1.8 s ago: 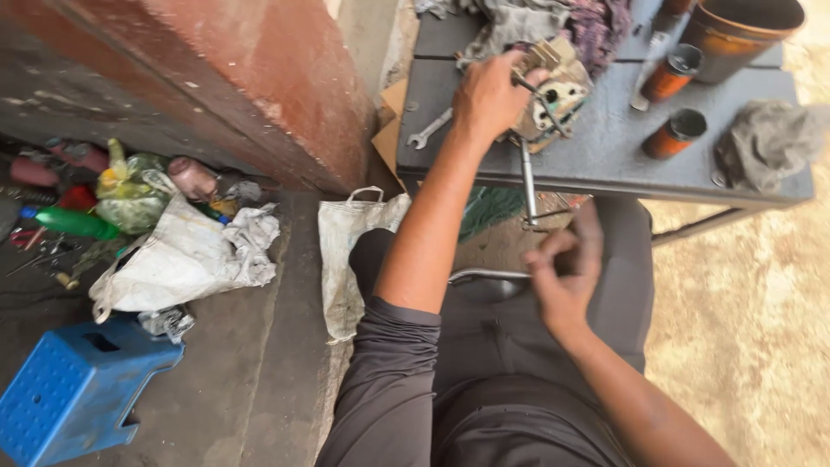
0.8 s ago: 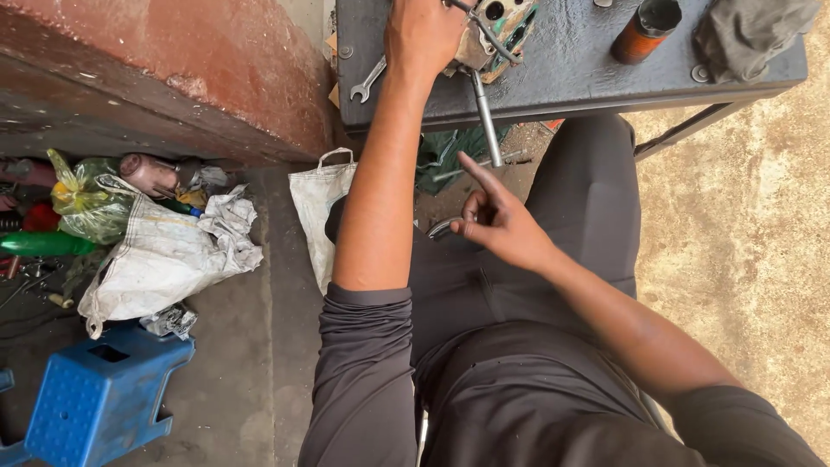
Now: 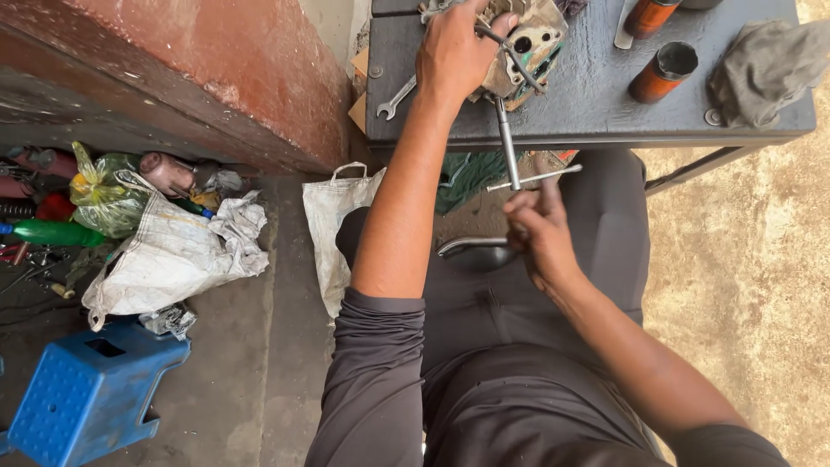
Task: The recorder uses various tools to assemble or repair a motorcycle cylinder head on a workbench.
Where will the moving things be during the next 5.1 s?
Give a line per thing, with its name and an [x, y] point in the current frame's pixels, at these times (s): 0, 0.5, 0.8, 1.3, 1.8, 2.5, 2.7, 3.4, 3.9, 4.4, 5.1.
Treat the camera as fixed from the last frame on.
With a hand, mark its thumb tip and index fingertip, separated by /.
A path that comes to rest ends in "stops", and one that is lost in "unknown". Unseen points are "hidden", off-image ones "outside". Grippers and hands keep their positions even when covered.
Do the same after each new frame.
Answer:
silver T-handle socket wrench: [510, 156] [510, 151] [512, 151] [512, 149] [511, 154] [512, 151] [516, 150] [513, 151] [510, 157] [497, 172] [510, 152]
left hand: [514, 16]/outside [514, 16]/outside [516, 14]/outside [518, 10]/outside [513, 16]/outside [522, 9]/outside [522, 8]/outside [517, 8]/outside [516, 15]/outside [513, 47]/[492, 32] [517, 14]/[499, 6]
right hand: [514, 215]/[541, 156] [487, 245]/[506, 170] [488, 228]/[510, 176] [486, 238]/[484, 170] [507, 222]/[509, 174] [482, 250]/[487, 176] [542, 200]/[587, 135] [481, 249]/[506, 173] [471, 258]/[476, 181] [503, 233]/[534, 172] [470, 258]/[472, 185]

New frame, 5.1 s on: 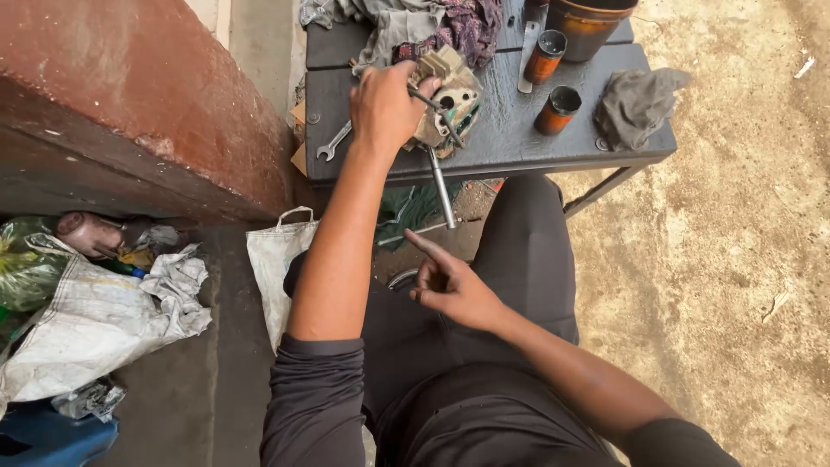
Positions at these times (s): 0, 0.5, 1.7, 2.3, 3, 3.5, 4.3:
right hand: [420, 297]/[414, 228] [442, 266]/[461, 200] [479, 231]/[486, 188] [435, 270]/[432, 207] [494, 225]/[513, 178] [476, 243]/[490, 182] [483, 244]/[504, 189]

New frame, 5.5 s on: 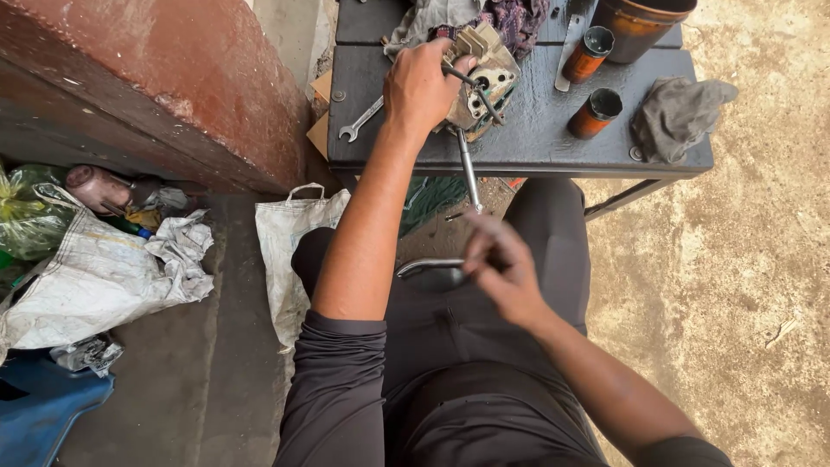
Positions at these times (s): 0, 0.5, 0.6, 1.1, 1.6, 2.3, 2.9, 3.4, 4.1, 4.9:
left hand: [475, 60]/[455, 48] [475, 58]/[456, 50] [473, 60]/[455, 51] [471, 61]/[452, 55] [470, 64]/[451, 55] [470, 62]/[452, 58] [472, 60]/[454, 52] [468, 67]/[452, 65] [468, 63]/[452, 64] [469, 63]/[448, 57]
right hand: [490, 250]/[508, 185] [435, 276]/[429, 210] [469, 242]/[475, 198] [498, 230]/[526, 181] [456, 261]/[482, 199] [486, 234]/[527, 183] [439, 272]/[449, 202] [454, 246]/[487, 192] [433, 268]/[455, 204] [430, 264]/[442, 204]

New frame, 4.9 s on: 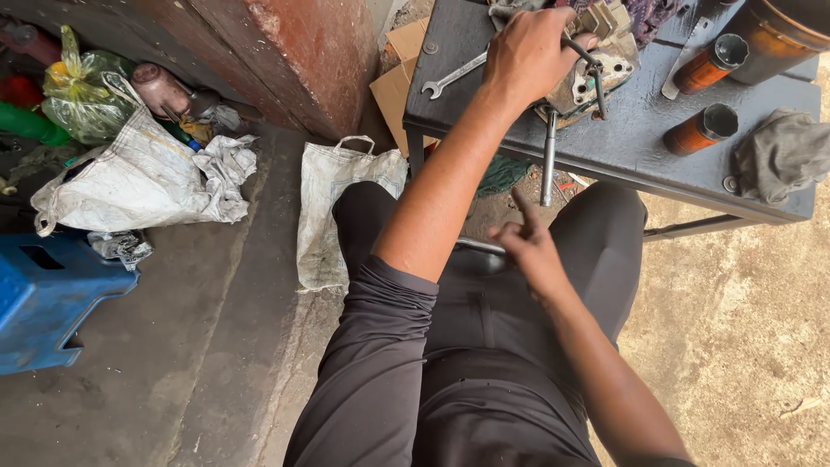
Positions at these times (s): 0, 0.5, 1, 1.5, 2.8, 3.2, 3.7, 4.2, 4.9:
right hand: [486, 244]/[514, 185] [520, 229]/[542, 186] [553, 218]/[592, 181] [553, 225]/[602, 171] [519, 249]/[574, 202] [525, 243]/[588, 189] [501, 249]/[540, 183] [485, 250]/[506, 186] [562, 230]/[606, 182]

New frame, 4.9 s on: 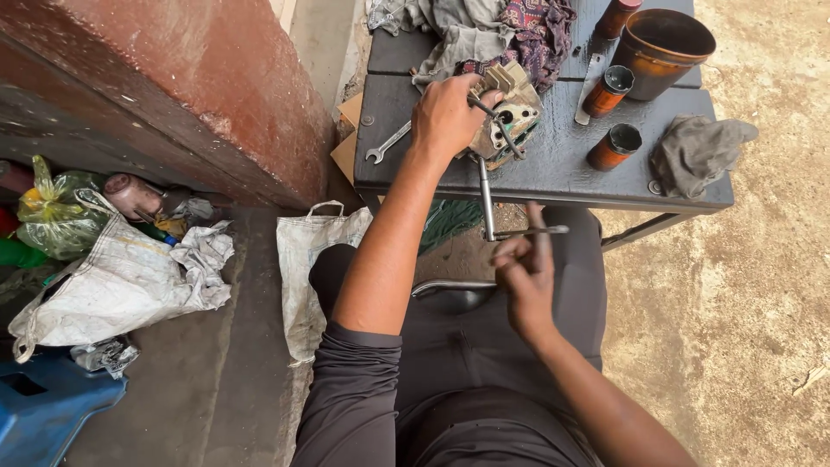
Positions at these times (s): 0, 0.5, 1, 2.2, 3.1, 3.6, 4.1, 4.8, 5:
right hand: [512, 258]/[541, 208] [473, 291]/[485, 229] [454, 295]/[456, 227] [465, 285]/[487, 220] [440, 295]/[442, 231] [472, 262]/[481, 222] [504, 257]/[511, 210] [473, 279]/[468, 228] [495, 265]/[531, 204]

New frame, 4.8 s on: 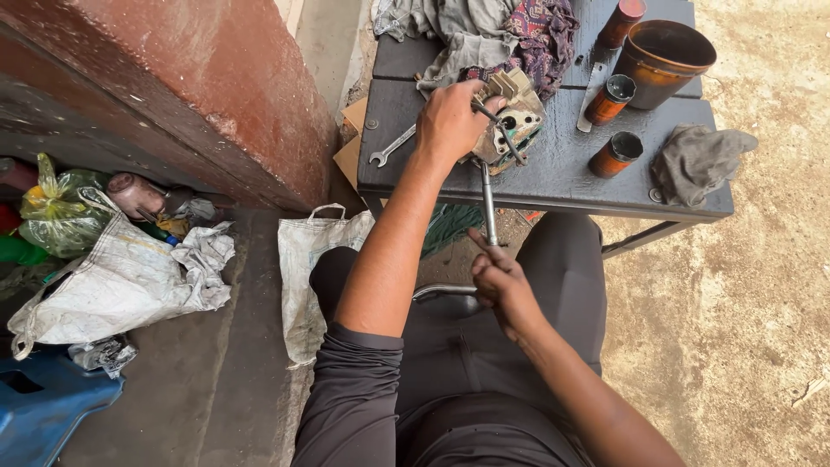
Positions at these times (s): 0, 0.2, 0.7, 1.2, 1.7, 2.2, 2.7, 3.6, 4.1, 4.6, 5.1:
right hand: [477, 284]/[472, 233] [499, 270]/[536, 210] [463, 290]/[479, 222] [458, 294]/[477, 226] [494, 259]/[534, 212] [459, 294]/[494, 222] [435, 316]/[442, 239] [450, 290]/[474, 228] [484, 259]/[519, 213] [488, 264]/[532, 202] [451, 292]/[468, 220]

